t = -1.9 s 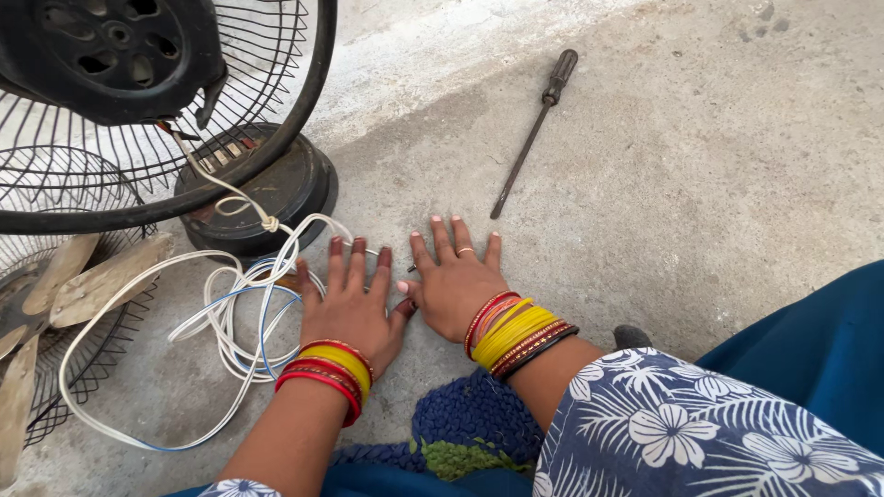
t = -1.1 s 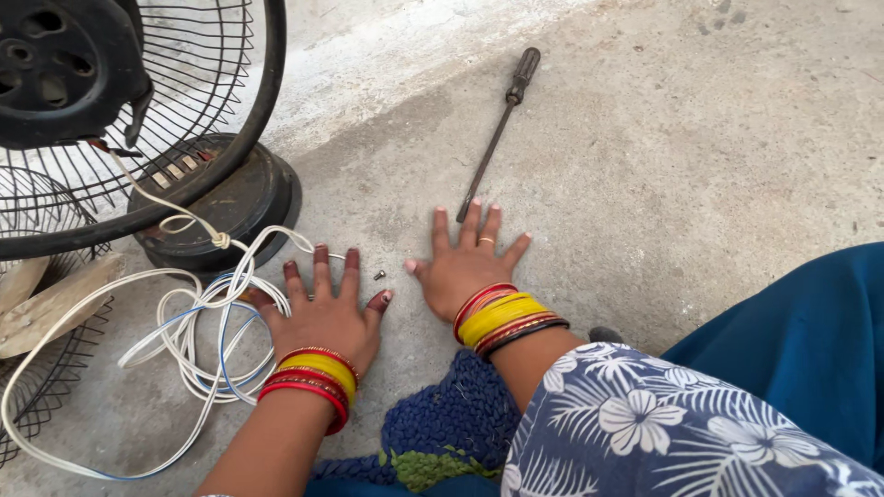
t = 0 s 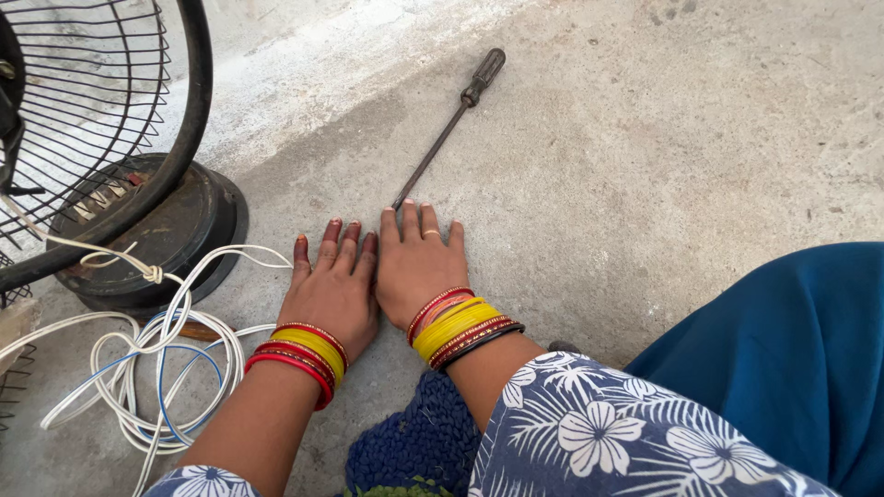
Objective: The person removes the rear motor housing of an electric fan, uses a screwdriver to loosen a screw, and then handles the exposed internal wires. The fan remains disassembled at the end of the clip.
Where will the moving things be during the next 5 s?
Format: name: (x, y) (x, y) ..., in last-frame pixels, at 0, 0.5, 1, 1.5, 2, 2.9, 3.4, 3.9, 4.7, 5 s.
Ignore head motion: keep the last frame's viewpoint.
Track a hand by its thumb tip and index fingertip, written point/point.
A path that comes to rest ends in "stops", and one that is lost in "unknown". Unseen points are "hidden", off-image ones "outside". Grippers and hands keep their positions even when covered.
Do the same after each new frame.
long black-handled screwdriver: (450, 127) (445, 144) (430, 160) (396, 198) (370, 298) hidden hidden hidden (272, 461) (273, 433)
black fan motor cover: (7, 90) (7, 90) (7, 90) (7, 90) (7, 90) outside outside outside outside outside
left hand: (369, 284)/(368, 232) (376, 281)/(372, 230) (364, 262)/(366, 257) (303, 256)/(296, 257) (136, 215)/(104, 194) outside outside outside outside outside
right hand: (388, 257)/(392, 208) (389, 248)/(395, 250) (392, 245)/(383, 223) (319, 262)/(309, 247) (184, 228)/(174, 198) outside outside outside outside outside

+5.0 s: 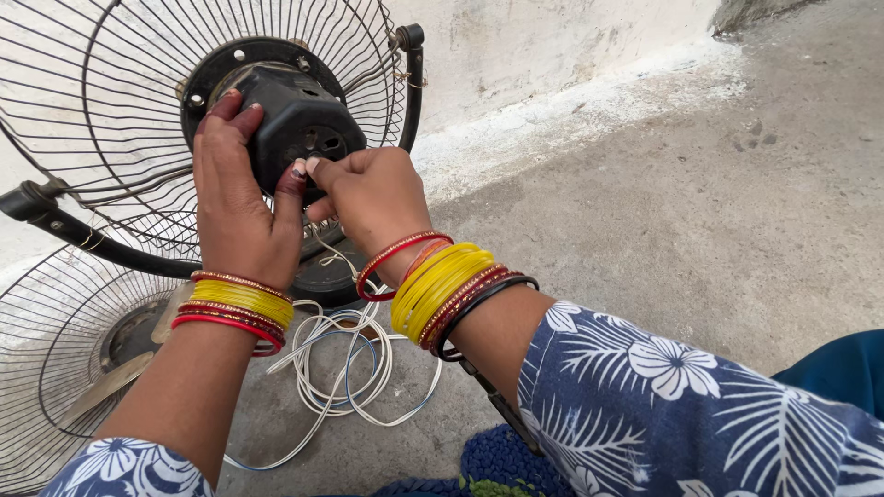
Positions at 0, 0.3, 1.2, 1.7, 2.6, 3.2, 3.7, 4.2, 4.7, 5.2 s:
long black-handled screwdriver: (472, 373) (459, 376) (506, 314) (526, 288) (396, 394) stops
small amber tester screwdriver: (365, 331) (365, 331) (365, 331) (365, 331) (365, 331) (351, 332) (334, 325) (340, 323) (363, 321) (394, 191)
left hand: (296, 171)/(254, 120) (300, 171)/(257, 120) (323, 172)/(261, 101) (320, 162)/(244, 102) (323, 164)/(246, 102) (324, 163)/(256, 103) (320, 163)/(251, 103) (324, 169)/(255, 108) (324, 168)/(257, 111) (309, 177)/(250, 112)
right hand: (311, 162)/(315, 191) (317, 170)/(319, 184) (341, 185)/(351, 197) (368, 239)/(381, 236) (376, 379)/(359, 334) (367, 344)/(349, 331) (372, 387)/(343, 360) (379, 352)/(364, 335) (376, 329)/(371, 325) (426, 198)/(425, 188)

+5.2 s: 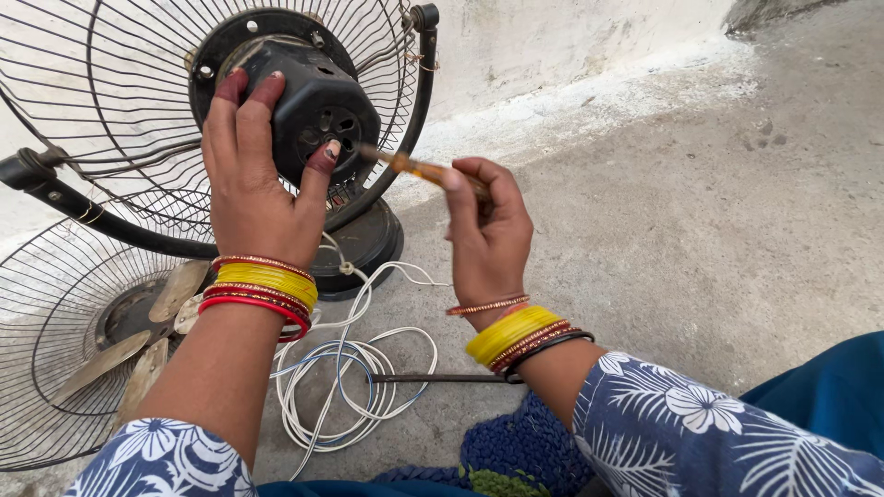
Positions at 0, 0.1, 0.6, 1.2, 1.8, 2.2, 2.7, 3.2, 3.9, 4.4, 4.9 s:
small amber tester screwdriver: (421, 170) (405, 153) (372, 183) (388, 187) (383, 192) (378, 190) (376, 187) (378, 189) (376, 194) (379, 185) (371, 183)
right hand: (453, 178)/(450, 168) (432, 167)/(440, 155) (388, 196)/(401, 193) (401, 200)/(421, 204) (397, 205)/(419, 206) (390, 207)/(410, 208) (387, 202)/(410, 203) (392, 207)/(392, 184) (381, 209)/(386, 177) (380, 201)/(387, 169) (370, 195)/(378, 168)

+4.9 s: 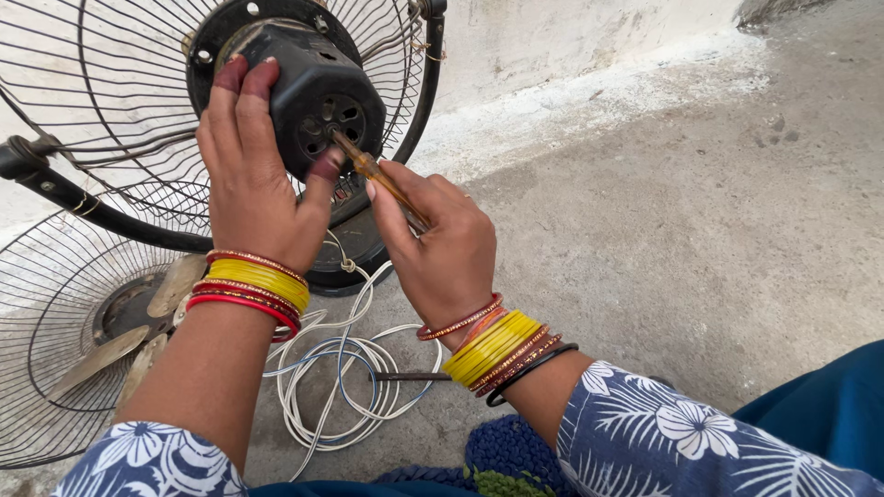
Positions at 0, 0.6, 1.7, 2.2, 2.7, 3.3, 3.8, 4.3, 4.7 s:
small amber tester screwdriver: (380, 179) (371, 184) (360, 168) (374, 180) (384, 172) (379, 162) (380, 174) (370, 156) (368, 157)
black fan motor cover: (318, 99) (315, 114) (325, 115) (326, 116) (325, 111) (326, 111) (331, 112) (330, 105) (327, 106)
left hand: (330, 160)/(267, 69) (330, 162)/(271, 89) (343, 163)/(289, 88) (346, 163)/(287, 92) (344, 158)/(284, 84) (345, 159)/(287, 89) (349, 164)/(285, 77) (354, 171)/(306, 66) (348, 157)/(306, 69)
right hand: (374, 191)/(383, 164) (361, 182)/(369, 169) (366, 170)/(375, 210) (377, 190)/(368, 158) (391, 152)/(391, 173) (378, 171)/(385, 174) (378, 181)/(389, 163) (373, 167)/(383, 177) (373, 169)/(390, 165)

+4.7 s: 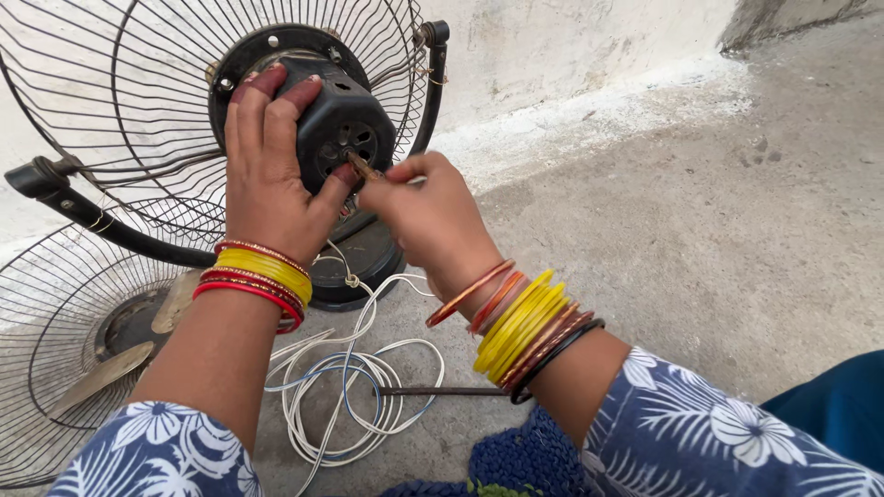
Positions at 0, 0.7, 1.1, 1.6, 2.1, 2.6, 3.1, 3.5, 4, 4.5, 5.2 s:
small amber tester screwdriver: (370, 174) (386, 191) (385, 174) (393, 190) (382, 175) (380, 194) (376, 179) (366, 177) (369, 177) (384, 192) (366, 176)
right hand: (376, 185)/(391, 181) (378, 183)/(383, 193) (385, 187)/(394, 171) (383, 170)/(385, 179) (380, 189)/(396, 181) (374, 169)/(368, 190) (382, 191)/(384, 172) (378, 176)/(371, 181) (379, 191)/(392, 185) (381, 177)/(376, 190) (379, 185)/(372, 203)

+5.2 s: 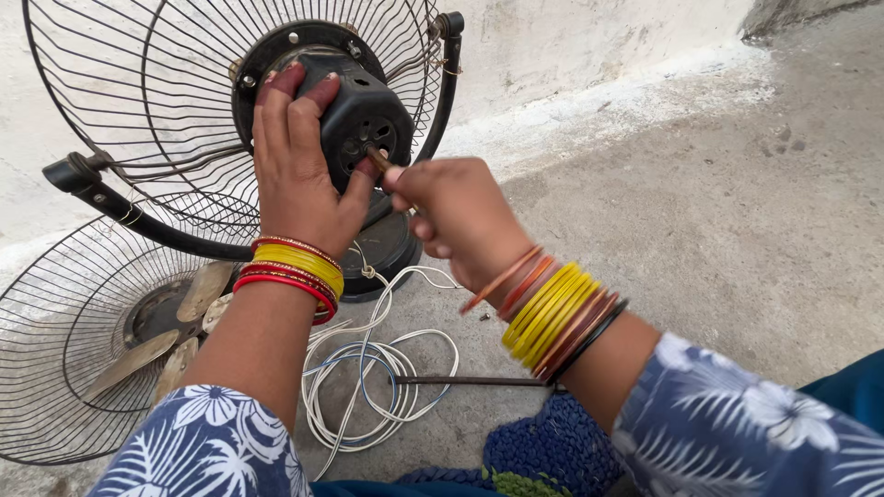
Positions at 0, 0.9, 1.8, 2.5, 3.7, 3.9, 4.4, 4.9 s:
right hand: (396, 175)/(389, 192) (393, 170)/(406, 176) (396, 179)/(408, 196) (406, 184)/(416, 143) (412, 182)/(413, 157) (400, 177)/(401, 178) (394, 185)/(405, 167) (395, 165)/(400, 178)

